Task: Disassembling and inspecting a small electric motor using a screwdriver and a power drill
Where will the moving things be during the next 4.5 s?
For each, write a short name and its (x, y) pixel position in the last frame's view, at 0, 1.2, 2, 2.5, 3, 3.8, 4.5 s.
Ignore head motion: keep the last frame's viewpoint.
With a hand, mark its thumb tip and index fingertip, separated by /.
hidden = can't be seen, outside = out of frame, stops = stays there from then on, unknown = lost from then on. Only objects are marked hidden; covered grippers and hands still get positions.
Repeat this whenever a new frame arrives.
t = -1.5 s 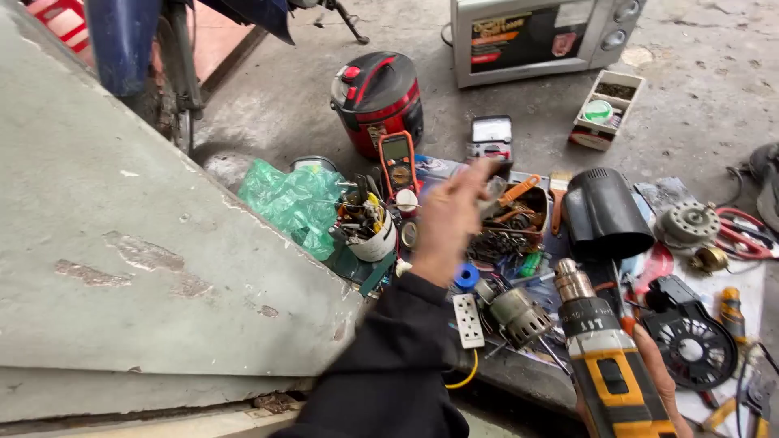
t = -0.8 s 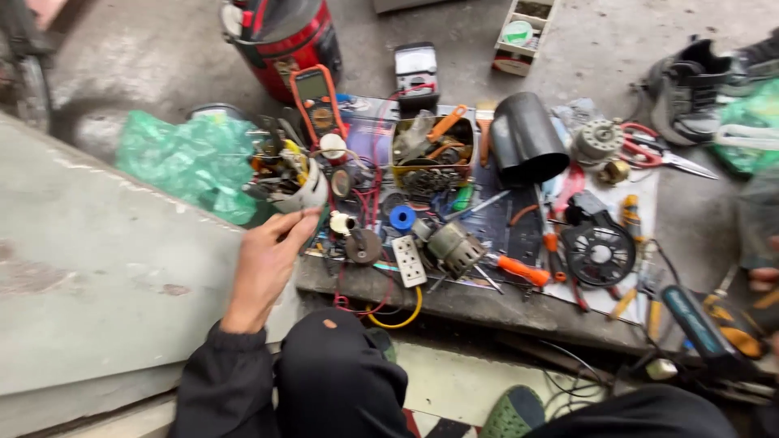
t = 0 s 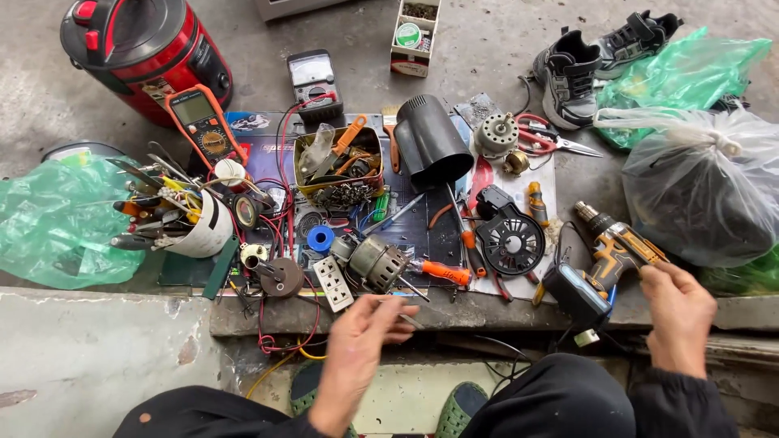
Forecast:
dark thin drill bit: (409, 320) (348, 294) (354, 311) (349, 315) (375, 309) (369, 302) (386, 300)
silver twist drill bit: hidden (384, 302) (375, 315) (372, 315) (387, 310) (448, 322) hidden
left hand: (394, 309)/(404, 307) (329, 317)/(332, 283) (361, 326)/(370, 312) (345, 331)/(368, 316) (360, 326)/(378, 317) (362, 320)/(399, 330) (394, 307)/(393, 307)
right hand: (640, 271)/(640, 268) (395, 290)/(385, 303) (379, 332)/(369, 329) (385, 326)/(374, 333) (394, 318)/(386, 329) (429, 338)/(431, 336) (488, 246)/(516, 227)

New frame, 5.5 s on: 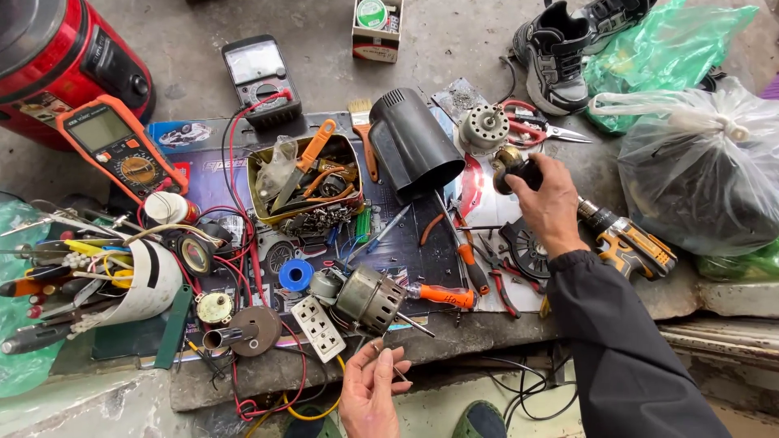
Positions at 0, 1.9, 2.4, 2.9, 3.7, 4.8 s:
dark thin drill bit: (382, 339) hidden hidden hidden (389, 332) (365, 345)
small black plastic motor part: (516, 174) (527, 199) (500, 199) (500, 193) (494, 191) (505, 197)
right hand: (507, 185)/(522, 160) (526, 195)/(539, 185) (500, 200)/(514, 185) (503, 201)/(503, 182) (491, 192)/(502, 167) (438, 430)/(429, 432)

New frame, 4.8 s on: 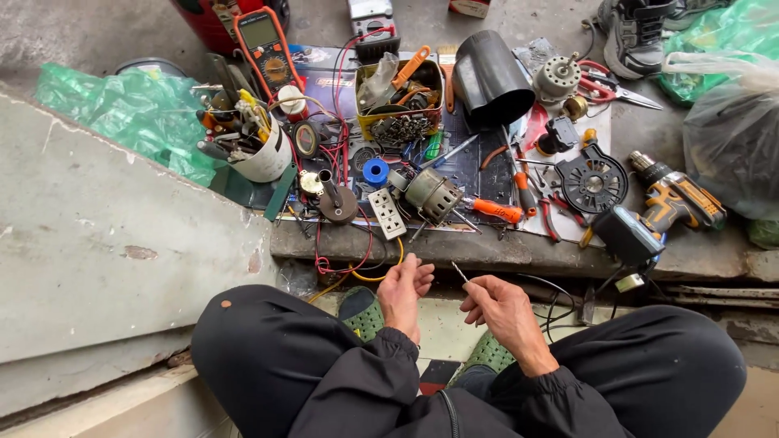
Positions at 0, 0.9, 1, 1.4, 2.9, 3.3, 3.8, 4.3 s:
silver twist drill bit: (460, 271) (469, 261) (475, 255) (474, 252) (464, 260) stops
left hand: (413, 260)/(423, 265) (406, 264)/(423, 261) (405, 263)/(416, 257) (400, 263)/(407, 255) (248, 214)/(246, 204) (256, 206)/(256, 194) (275, 202)/(253, 188) (278, 197)/(255, 183)
right hand: (469, 288)/(461, 294) (477, 275)/(465, 277) (477, 273)/(467, 275) (469, 272)/(468, 275) (461, 278)/(476, 249) stops

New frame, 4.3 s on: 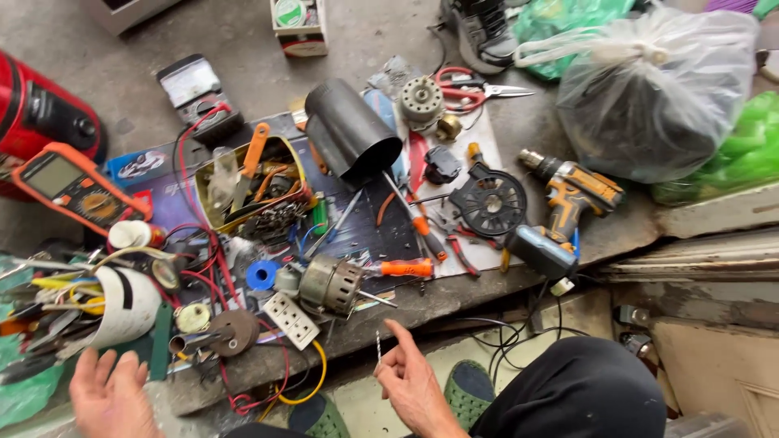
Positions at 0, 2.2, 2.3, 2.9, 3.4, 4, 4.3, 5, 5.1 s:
silver twist drill bit: (379, 347) hidden hidden (385, 333) (390, 324) (386, 364) (374, 331) (381, 344) (383, 342)
long yellow plastic case: (75, 304) (53, 308) (72, 302) (47, 322) (3, 336) outside (326, 403) (378, 428) (382, 423)
left hand: (129, 359)/(91, 355) (83, 316)/(62, 310) (91, 312)/(70, 308) (48, 331)/(40, 337) outside outside/(58, 386) (327, 430)/(313, 375) outside/(369, 416) (388, 437)/(370, 420)

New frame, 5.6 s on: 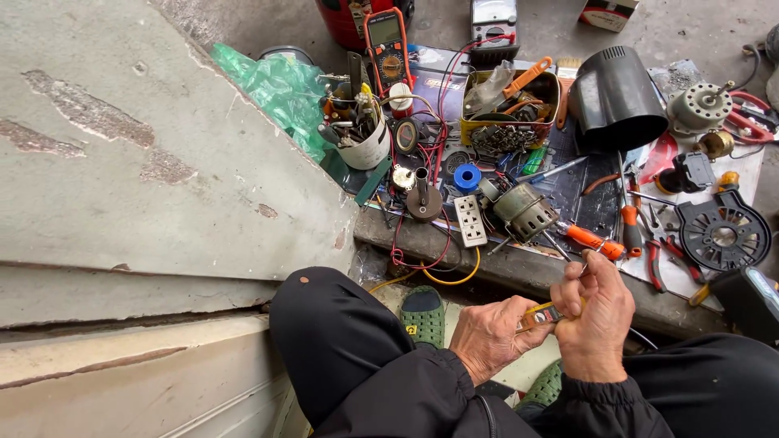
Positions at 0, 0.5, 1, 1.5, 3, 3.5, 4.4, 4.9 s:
silver twist drill bit: (583, 268) (566, 261) (571, 265) (564, 265) hidden (621, 286) (548, 319) hidden
long yellow plastic case: (536, 318) (533, 311) (528, 324) (523, 325) (534, 333) (529, 308) (520, 306) (521, 294)
yellow labelled case cap: hidden hidden hidden hidden (573, 316) (600, 352) (596, 365) hidden
left hand: (546, 324)/(530, 308) (540, 325)/(531, 302) (539, 331)/(533, 307) (545, 342)/(531, 320) (554, 352)/(548, 323) (540, 331)/(538, 298) (531, 324)/(529, 291) (525, 312)/(518, 275)
right hand: (594, 256)/(590, 255) (576, 255)/(569, 254) (573, 263)/(567, 262) (570, 265)/(562, 263) (599, 262)/(592, 261) (633, 287)/(618, 281) (550, 330)/(553, 315) (532, 300)/(535, 292)

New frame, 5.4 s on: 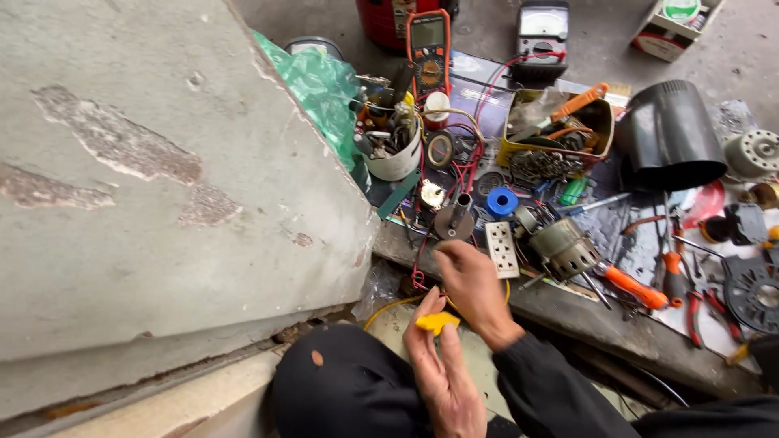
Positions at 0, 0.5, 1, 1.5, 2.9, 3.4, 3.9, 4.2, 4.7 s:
silver twist drill bit: hidden hidden (400, 234) (565, 337) (732, 292) (735, 301) (733, 297) (716, 307) (694, 303)
long yellow plastic case: (437, 322) (415, 349) (425, 345) (529, 320) (603, 406) (588, 408) (600, 392) (602, 404) (595, 405)
yellow labelled case cap: hidden hidden hidden hidden (677, 390) (667, 401) (669, 395) (640, 403) (631, 399)
left hand: (454, 333)/(436, 300) (424, 353)/(409, 326) (437, 347)/(423, 324) (536, 340)/(526, 306) (596, 421)/(608, 391) (596, 421)/(591, 377) (597, 416)/(600, 377) (605, 425)/(615, 387) (601, 424)/(613, 389)
right hand: (445, 258)/(443, 252) (393, 226)/(410, 227) (417, 250)/(425, 253) (598, 371)/(592, 361) (771, 320)/(719, 309) (764, 328)/(719, 318) (777, 330)/(733, 323) (723, 329)/(686, 324) (713, 327)/(677, 323)

